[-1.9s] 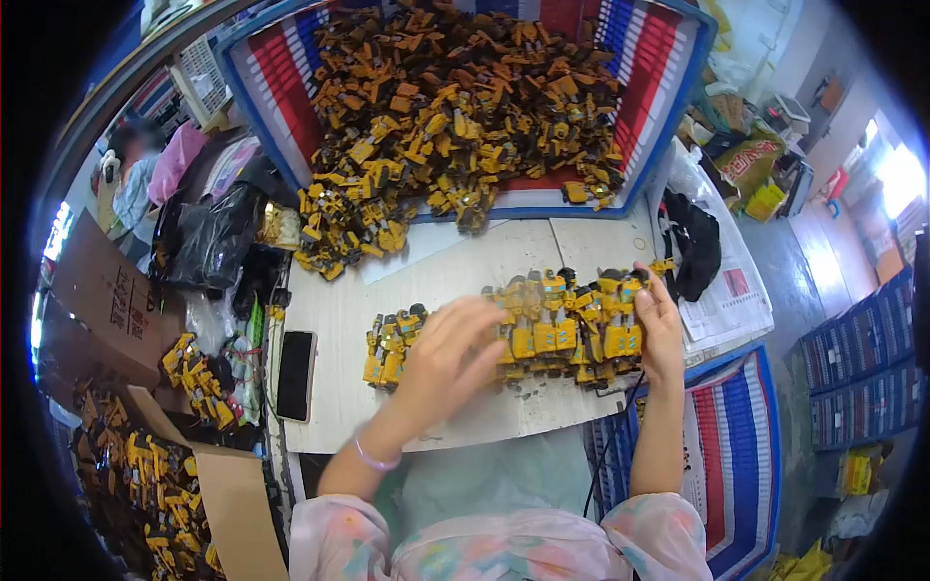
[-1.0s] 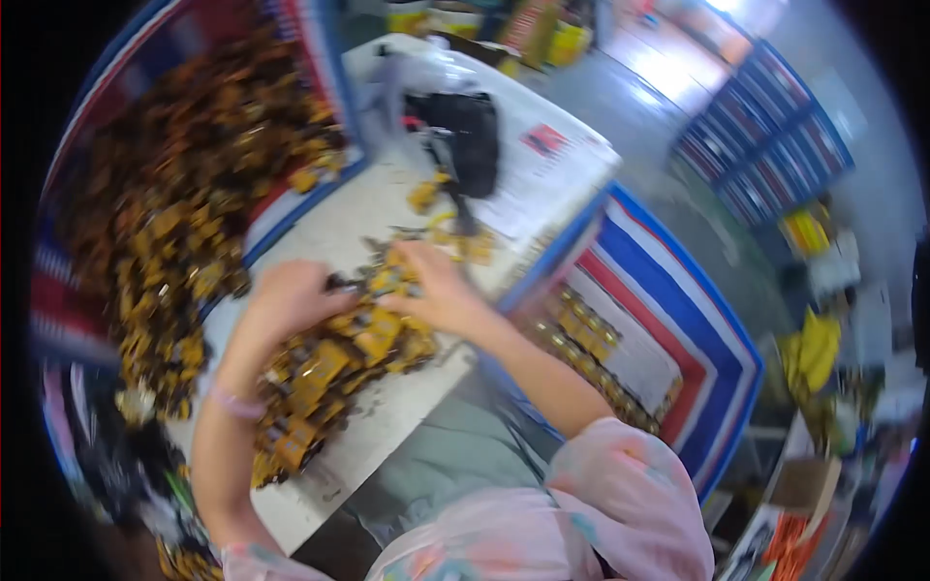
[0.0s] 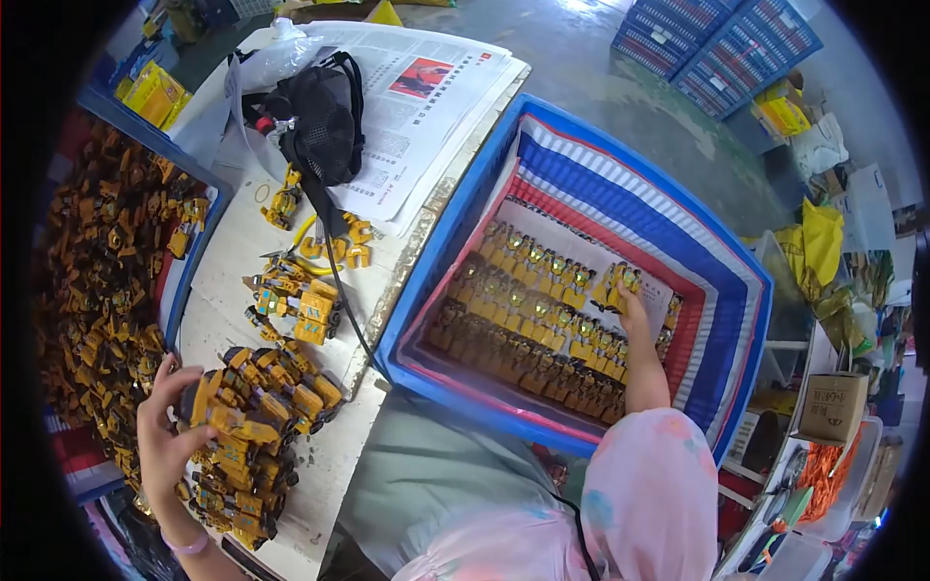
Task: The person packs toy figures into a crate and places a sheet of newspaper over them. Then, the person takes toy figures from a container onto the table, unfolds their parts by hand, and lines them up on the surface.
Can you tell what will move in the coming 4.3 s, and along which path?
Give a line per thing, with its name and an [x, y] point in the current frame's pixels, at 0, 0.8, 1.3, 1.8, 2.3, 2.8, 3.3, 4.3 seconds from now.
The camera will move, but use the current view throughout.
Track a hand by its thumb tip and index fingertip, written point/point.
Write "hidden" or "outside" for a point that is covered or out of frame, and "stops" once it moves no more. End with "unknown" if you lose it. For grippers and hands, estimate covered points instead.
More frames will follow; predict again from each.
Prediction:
bunch of yellow toy robots: [616, 288] [619, 302] [607, 300] [614, 304] [623, 310] stops
yellow toy robot: [230, 415] [315, 548] [381, 497] [520, 338] [660, 317] [641, 314] [647, 397] hidden
bunch of yellow toy robots: [296, 301] [296, 301] [296, 301] [296, 301] [297, 301] [302, 301] [297, 317] [654, 328]
left hand: [210, 433]/[191, 379] [308, 561]/[268, 514] [373, 513]/[346, 471] [419, 430]/[359, 367] [287, 285]/[257, 245] [297, 301]/[289, 260] [290, 322]/[267, 257] [387, 489]/[354, 462]
right hand: [620, 281]/[624, 272] [626, 302]/[630, 298] [612, 307]/[626, 300] [515, 361]/[512, 321] [651, 317]/[654, 311] [630, 319]/[644, 312] [309, 346]/[300, 257] [654, 331]/[658, 320]

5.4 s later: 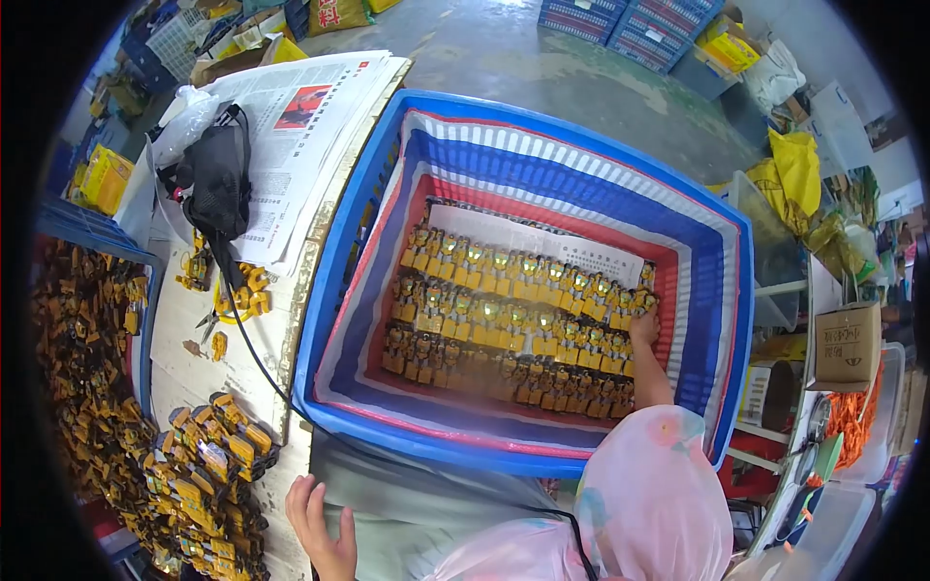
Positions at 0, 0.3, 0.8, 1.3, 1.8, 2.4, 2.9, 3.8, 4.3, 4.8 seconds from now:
bunch of yellow toy robots: hidden hidden hidden hidden [198, 509] [181, 498] [243, 544] [459, 220] [480, 214] hidden
left hand: [343, 516]/[320, 488] [348, 518]/[327, 490] [354, 522]/[336, 494] [359, 524]/[341, 505] outside [166, 535]/[137, 518] [185, 549]/[145, 524] [319, 526]/[302, 501] [309, 515]/[308, 500] [326, 530]/[313, 510]
right hand: [633, 314]/[656, 303] [633, 302]/[656, 300] [639, 296]/[660, 302] [632, 300]/[643, 284] [209, 493]/[172, 470] [170, 500]/[164, 476] outside/[201, 504] [446, 218]/[450, 183] [489, 212]/[488, 194] [494, 224]/[500, 220]

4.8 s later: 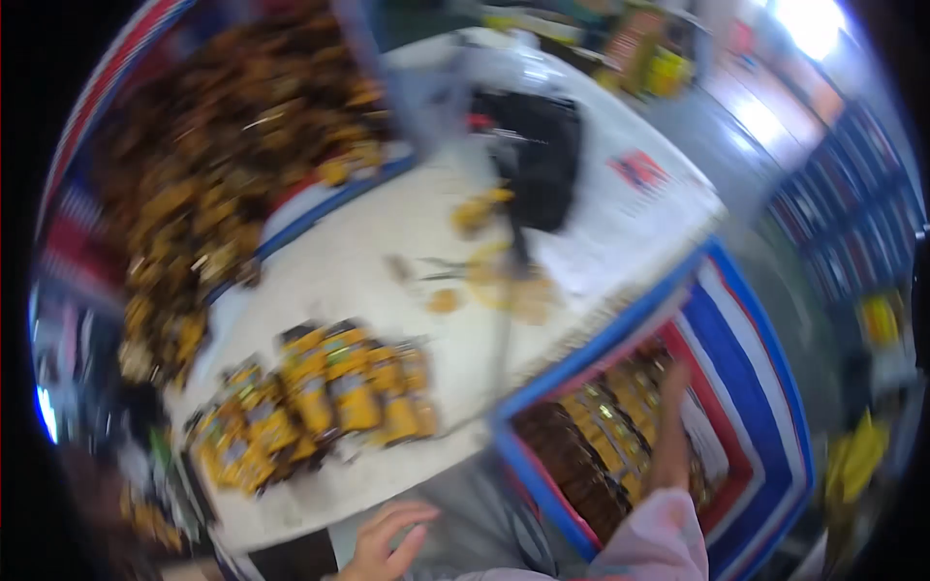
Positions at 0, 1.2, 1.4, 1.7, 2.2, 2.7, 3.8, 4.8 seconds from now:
bunch of yellow toy robots: hidden [349, 366] [338, 372] [318, 403] [679, 423] [700, 401] [702, 420] hidden
left hand: [423, 535]/[428, 513] [288, 552]/[274, 537] [355, 503]/[299, 461] [389, 472]/[312, 425] [507, 546]/[525, 531] [459, 509]/[469, 485] [447, 516]/[461, 500] [198, 455]/[158, 426]
right hand: [666, 365]/[670, 365] [322, 368]/[352, 293] [307, 381]/[344, 311] [296, 446]/[291, 359] [699, 429]/[687, 391] [697, 403]/[700, 388] [707, 450]/[719, 428] [388, 405]/[397, 359]

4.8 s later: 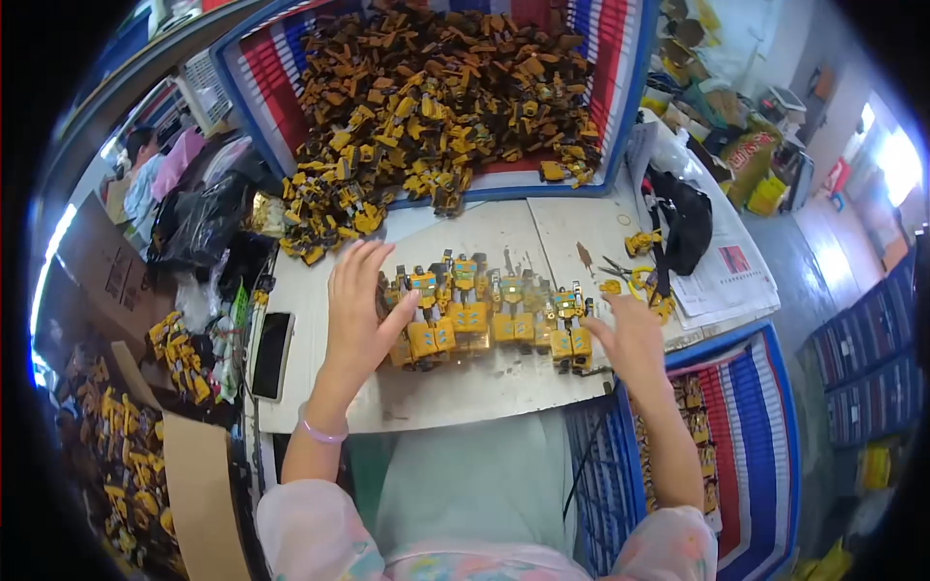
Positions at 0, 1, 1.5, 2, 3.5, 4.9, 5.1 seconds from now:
bunch of yellow toy robots: [568, 327] [573, 324] [746, 431] [716, 519] hidden hidden hidden
newspaper sheet with red photo: [724, 270] [724, 270] [724, 270] [724, 270] [724, 270] [737, 176] [769, 162]
black mesh pouch: [686, 225] [686, 225] [686, 225] [686, 225] [686, 225] [674, 189] [672, 191]
left hand: [409, 296]/[388, 250] [545, 426]/[560, 407] [555, 407]/[569, 387] [555, 415]/[579, 400] [561, 410]/[583, 395] [679, 206]/[684, 184] [675, 209]/[682, 186]
right hand: [591, 321]/[607, 295] [574, 352]/[607, 304] [745, 452]/[762, 423] [711, 530]/[728, 513] [748, 285]/[756, 284] [774, 137]/[758, 112] [823, 124]/[805, 91]

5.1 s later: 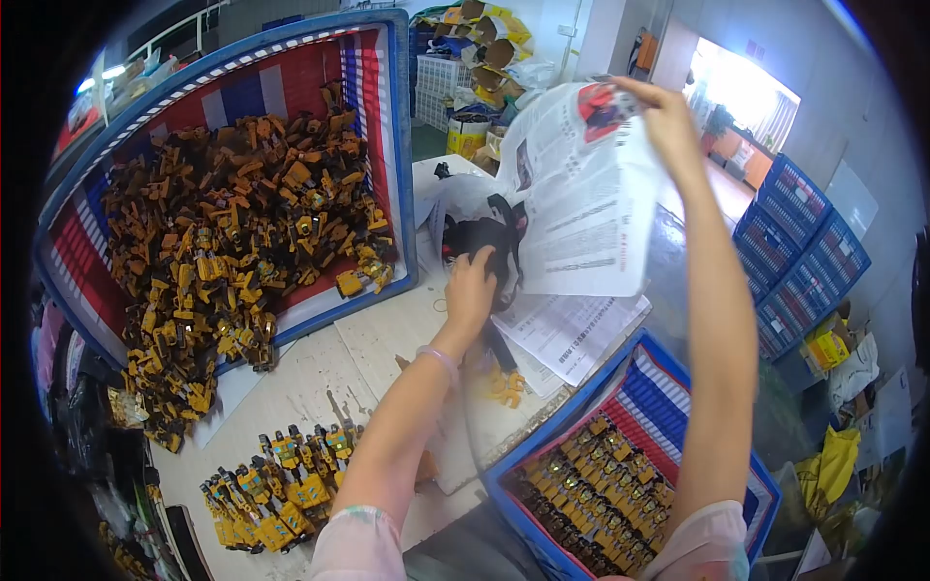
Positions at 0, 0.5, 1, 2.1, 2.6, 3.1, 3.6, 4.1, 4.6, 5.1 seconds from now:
newspaper sheet with red photo: [581, 192] [669, 379] [682, 459] [601, 513] [616, 508] [611, 497] [606, 488] stops
black mesh pouch: [484, 254] [485, 280] stops
bunch of yellow toy robots: hidden hidden hidden hidden hidden hidden hidden [270, 503] [286, 485] [261, 515]
bunch of yellow toy robots: hidden hidden hidden hidden hidden hidden hidden [247, 517] [258, 502] [223, 550]
left hand: [489, 278]/[490, 250] [566, 317]/[568, 271] [613, 502]/[655, 468] [584, 520]/[594, 507] [582, 521]/[590, 509] [580, 521]/[587, 512] [583, 528]/[587, 515] [261, 544]/[231, 522] [256, 491]/[226, 468] [221, 554]/[201, 528]
right hand: [648, 111]/[617, 80] [766, 459]/[784, 431] [679, 564]/[696, 533] [670, 572]/[668, 573] [690, 551]/[701, 542] [575, 517]/[593, 496] [571, 509]/[588, 490] [462, 484]/[462, 452] [287, 459]/[293, 418] [253, 498]/[262, 462]

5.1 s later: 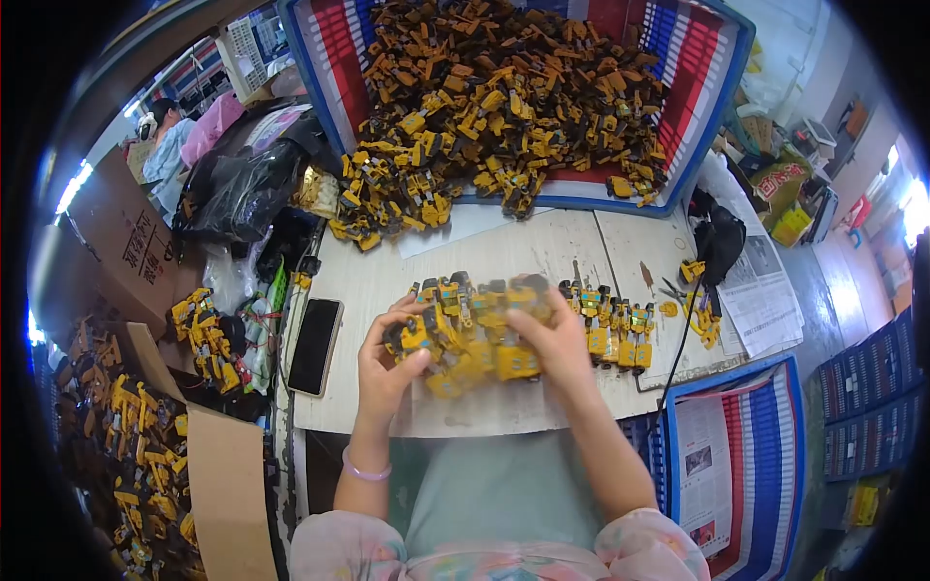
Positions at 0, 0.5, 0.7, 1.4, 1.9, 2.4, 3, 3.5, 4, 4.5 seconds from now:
bunch of yellow toy robots: [516, 328] [476, 320] [525, 325] [724, 420] [717, 423] [710, 425] [711, 423] [716, 420] [719, 420] [724, 408]
bunch of yellow toy robots: [436, 352] [425, 335] [441, 331] [410, 332] [400, 326] [401, 323] [405, 324] [404, 325] [407, 323] [440, 328]
left hand: [429, 355]/[418, 320] [429, 319]/[422, 303] [440, 318]/[432, 302] [408, 318]/[385, 294] [392, 316]/[371, 293] [392, 314]/[374, 291] [401, 315]/[377, 295] [399, 313]/[376, 295] [400, 318]/[383, 297] [454, 335]/[430, 316]
right hand: [507, 310]/[523, 285] [463, 343]/[500, 287] [508, 342]/[538, 299] [734, 417]/[728, 410] [719, 405]/[717, 407] [717, 418]/[721, 421] [715, 418]/[720, 422] [699, 407]/[713, 401] [703, 413]/[715, 403] [789, 393]/[793, 382]

